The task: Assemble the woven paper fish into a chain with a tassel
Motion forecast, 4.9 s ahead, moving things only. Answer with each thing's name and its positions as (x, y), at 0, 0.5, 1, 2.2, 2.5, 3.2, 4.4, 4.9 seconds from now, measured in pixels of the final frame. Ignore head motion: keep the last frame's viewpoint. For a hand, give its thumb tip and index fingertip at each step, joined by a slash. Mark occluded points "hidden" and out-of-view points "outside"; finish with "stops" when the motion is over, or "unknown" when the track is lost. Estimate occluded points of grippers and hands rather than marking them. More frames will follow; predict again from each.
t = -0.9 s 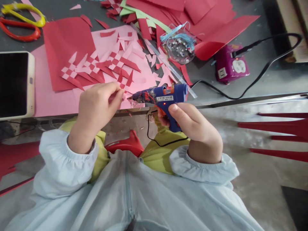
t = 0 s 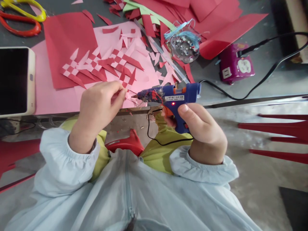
red and pink woven paper fish: (127, 87) (127, 87) (127, 86) (124, 87) (125, 87) (123, 86) (123, 86) (120, 82)
left hand: (124, 90)/(121, 98) (125, 91)/(120, 99) (125, 91)/(120, 99) (126, 105)/(125, 102) (125, 109)/(129, 103) (126, 113)/(132, 104) (128, 116)/(134, 101) (110, 102)/(123, 90)
right hand: (177, 104)/(169, 122) (176, 104)/(172, 125) (170, 104)/(170, 125) (219, 93)/(190, 104) unknown

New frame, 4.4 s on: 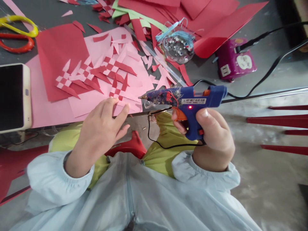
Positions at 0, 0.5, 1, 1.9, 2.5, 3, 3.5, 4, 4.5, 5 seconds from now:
red and pink woven paper fish: (116, 94) (111, 93) (110, 97) (111, 95) (111, 96) (111, 96) (111, 96) (113, 93) stops
left hand: (125, 123)/(129, 109) (104, 113)/(115, 100) (116, 113)/(122, 109) (119, 113)/(122, 105) (116, 114)/(124, 105) (116, 114)/(124, 106) (116, 113)/(125, 98) (115, 112)/(121, 95) stops
right hand: (196, 111)/(176, 122) (194, 108)/(180, 123) (191, 106)/(179, 125) (191, 106)/(171, 120) (189, 107)/(169, 119) (188, 108)/(170, 121) (186, 107)/(167, 119) (166, 111)/(157, 127) (166, 110)/(163, 130) (163, 111)/(164, 129)

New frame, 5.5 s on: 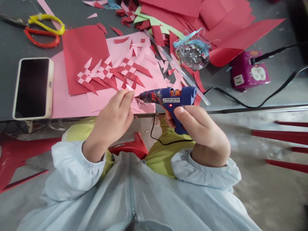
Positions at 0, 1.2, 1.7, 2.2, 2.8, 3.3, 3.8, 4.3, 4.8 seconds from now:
left hand: (128, 109)/(137, 94) (129, 108)/(135, 93) (131, 108)/(142, 86) (131, 109)/(139, 101) (133, 109)/(142, 100) (134, 110)/(142, 101) (135, 112)/(141, 104) (136, 111)/(139, 99) (137, 112)/(139, 100)
right hand: (174, 108)/(173, 127) (183, 113)/(182, 132) (187, 109)/(178, 127) (198, 112)/(185, 128) (208, 113)/(191, 129) (208, 114)/(195, 132) (209, 113)/(196, 130) (208, 114)/(190, 128) (204, 113)/(195, 133)

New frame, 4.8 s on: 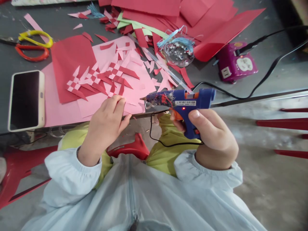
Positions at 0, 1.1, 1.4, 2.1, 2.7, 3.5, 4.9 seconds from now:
red and pink woven paper fish: (116, 96) (112, 101) (111, 100) (115, 92) (117, 93) (121, 88) (120, 89)
left hand: (127, 115)/(128, 102) (109, 100)/(108, 99) (105, 104)/(104, 100) (113, 104)/(110, 87) (110, 96)/(117, 77) (99, 100)/(108, 96) (121, 107)/(128, 101)
right hand: (188, 111)/(183, 131) (207, 80)/(183, 108) (213, 63)/(194, 97) (233, 48)/(205, 90) (242, 50)/(208, 93) (219, 58)/(199, 92) (205, 64)/(190, 95)

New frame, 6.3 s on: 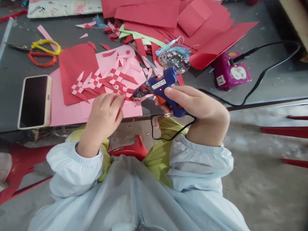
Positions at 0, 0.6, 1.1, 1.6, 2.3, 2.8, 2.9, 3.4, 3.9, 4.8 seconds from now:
left hand: (120, 109)/(126, 98) (120, 109)/(125, 98) (120, 109)/(125, 98) (121, 110)/(125, 98) (121, 110)/(125, 97) (121, 109)/(126, 98) (121, 110)/(127, 99) (121, 109)/(126, 98) (121, 109)/(126, 95) (127, 111)/(129, 101)
right hand: (162, 89)/(162, 107) (161, 88)/(164, 107) (156, 89)/(165, 108) (156, 91)/(165, 112) (151, 95)/(161, 114) (164, 96)/(176, 118) (163, 96)/(176, 118) (165, 97)/(176, 118) (166, 94)/(173, 115) (187, 82)/(189, 108)

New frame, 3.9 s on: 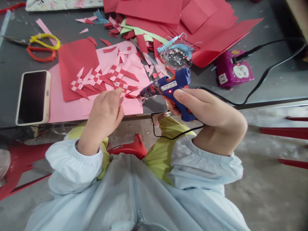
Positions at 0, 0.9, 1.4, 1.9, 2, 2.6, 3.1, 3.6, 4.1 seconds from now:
left hand: (121, 107)/(126, 92) (127, 108)/(129, 98) (129, 109)/(129, 99) (132, 110)/(132, 97) (132, 110)/(130, 95) (130, 110)/(128, 98) (133, 111)/(132, 97) (132, 111)/(126, 95) (132, 106)/(133, 91)
right hand: (168, 90)/(174, 113) (190, 78)/(191, 106) (188, 76)/(181, 101) (185, 76)/(184, 101) (185, 77)/(183, 100) (183, 77)/(184, 102) (178, 80)/(182, 104) (186, 73)/(184, 101) (187, 70)/(184, 100)

